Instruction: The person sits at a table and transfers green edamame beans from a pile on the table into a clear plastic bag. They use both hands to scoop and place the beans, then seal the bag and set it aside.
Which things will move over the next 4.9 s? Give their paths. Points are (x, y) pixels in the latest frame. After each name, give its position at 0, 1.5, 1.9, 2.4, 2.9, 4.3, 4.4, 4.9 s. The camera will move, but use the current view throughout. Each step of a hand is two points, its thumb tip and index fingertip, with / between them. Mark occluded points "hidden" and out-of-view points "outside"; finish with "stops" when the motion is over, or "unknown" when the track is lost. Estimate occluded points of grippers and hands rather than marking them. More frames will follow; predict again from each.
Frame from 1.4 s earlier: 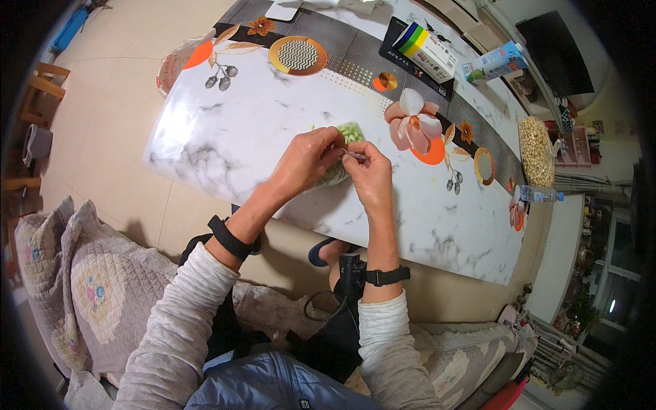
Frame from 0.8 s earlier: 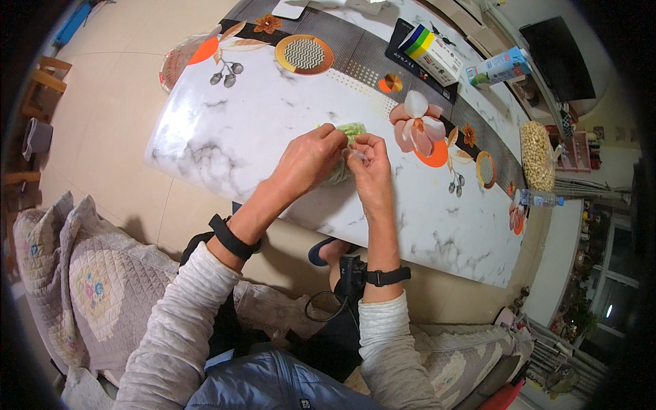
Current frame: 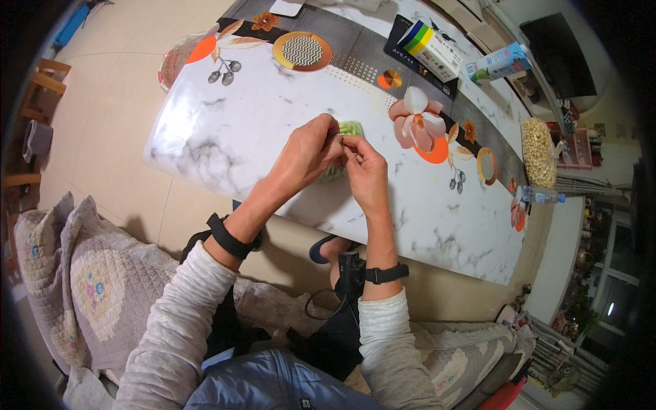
left hand: (338, 139)/(331, 132) (330, 152)/(329, 141) (332, 149)/(333, 143) (331, 149)/(338, 140) (335, 145)/(336, 135) (337, 146)/(331, 142) (339, 146)/(333, 142) (340, 150)/(336, 144)
right hand: (343, 148)/(339, 139) (351, 157)/(345, 151) (350, 160)/(346, 150) (357, 161)/(352, 147) (345, 155)/(345, 140) (342, 158)/(341, 144) (343, 158)/(340, 146) (345, 158)/(343, 153)

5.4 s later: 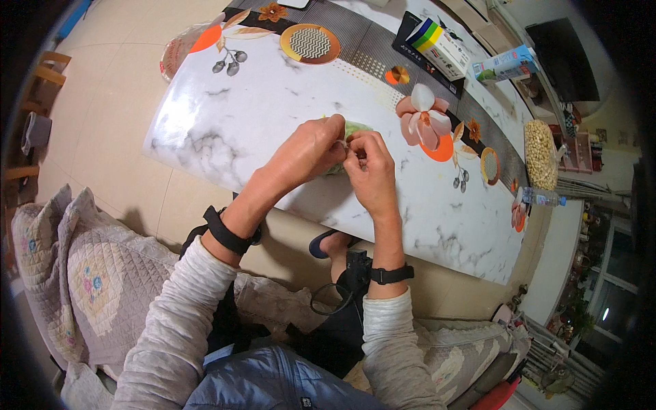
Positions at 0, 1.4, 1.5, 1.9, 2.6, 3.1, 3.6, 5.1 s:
clear plastic bag of green beans: (342, 149) (338, 156) (338, 156) (338, 155) (339, 152) (341, 151) (328, 158) (149, 261)
left hand: (339, 146)/(334, 138) (337, 143)/(345, 131) (341, 148)/(347, 134) (344, 150)/(342, 140) (340, 147)/(338, 139) (341, 140)/(335, 131) (334, 135)/(330, 126) (125, 256)/(124, 247)
right hand: (350, 151)/(352, 145) (350, 150)/(353, 149) (353, 146)/(356, 146) (350, 151)/(353, 147) (349, 155)/(350, 152) (390, 160)/(394, 147) (373, 332)/(373, 324) unknown

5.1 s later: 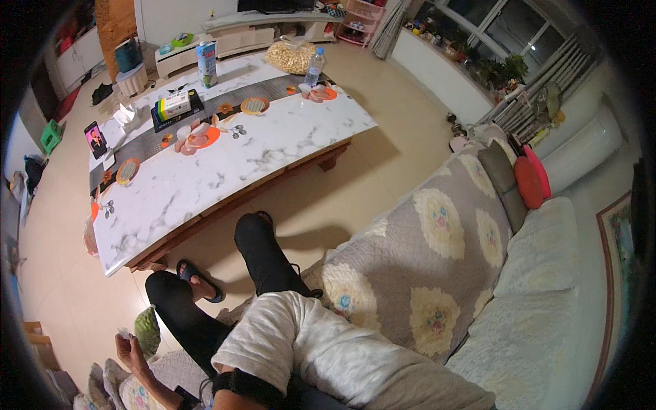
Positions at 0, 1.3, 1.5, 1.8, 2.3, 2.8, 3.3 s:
clear plastic bag of green beans: (147, 332) (147, 334) (147, 333) (148, 334) (148, 335) (146, 338) (128, 325)
left hand: (131, 336)/(128, 333) (127, 338)/(125, 337) (130, 337)/(129, 338) (127, 338)/(126, 339) (128, 340)/(126, 338) (126, 348)/(124, 350) (117, 334)/(115, 329)

